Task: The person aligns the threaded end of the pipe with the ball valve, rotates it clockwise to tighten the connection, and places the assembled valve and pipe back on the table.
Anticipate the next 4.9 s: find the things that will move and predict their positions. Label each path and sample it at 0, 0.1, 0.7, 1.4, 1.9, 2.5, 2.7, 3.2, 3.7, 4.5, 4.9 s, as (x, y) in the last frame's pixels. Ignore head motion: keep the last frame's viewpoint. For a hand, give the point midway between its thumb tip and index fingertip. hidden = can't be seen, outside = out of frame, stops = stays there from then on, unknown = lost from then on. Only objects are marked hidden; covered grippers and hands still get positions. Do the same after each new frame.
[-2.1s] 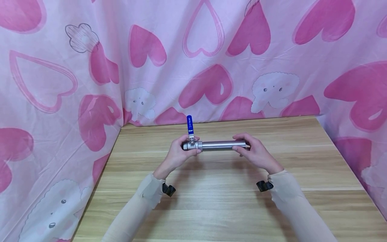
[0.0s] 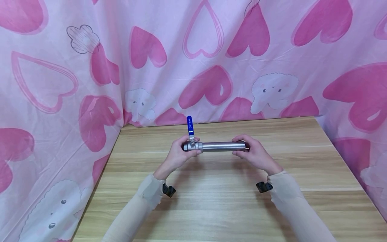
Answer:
metal ball valve with blue handle: (192, 144) (192, 144) (192, 144) (192, 144) (192, 144) (193, 145) (196, 147) (198, 153) (200, 155) (198, 158) (198, 159)
stainless steel pipe: (224, 147) (224, 147) (225, 146) (224, 146) (224, 147) (225, 149) (224, 153) (224, 157) (224, 159) (221, 161) (221, 162)
left hand: (201, 146) (201, 146) (201, 146) (201, 146) (201, 146) (202, 148) (203, 150) (204, 154) (203, 160) (200, 164) (200, 166)
right hand: (234, 148) (234, 148) (234, 148) (234, 147) (234, 147) (232, 150) (230, 155) (229, 160) (229, 161) (227, 163) (226, 164)

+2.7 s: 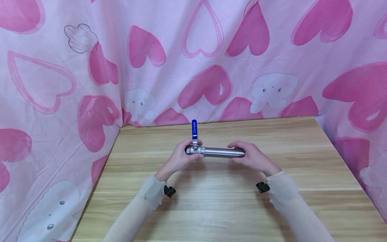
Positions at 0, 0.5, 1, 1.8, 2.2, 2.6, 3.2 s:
metal ball valve with blue handle: (195, 147) (198, 153) (199, 155) (197, 158) stops
stainless steel pipe: (224, 153) (223, 157) (223, 159) stops
left hand: (203, 150) (203, 154) (203, 160) (200, 164) (200, 166) (199, 167) (199, 162)
right hand: (229, 155) (228, 160) (229, 162) stops

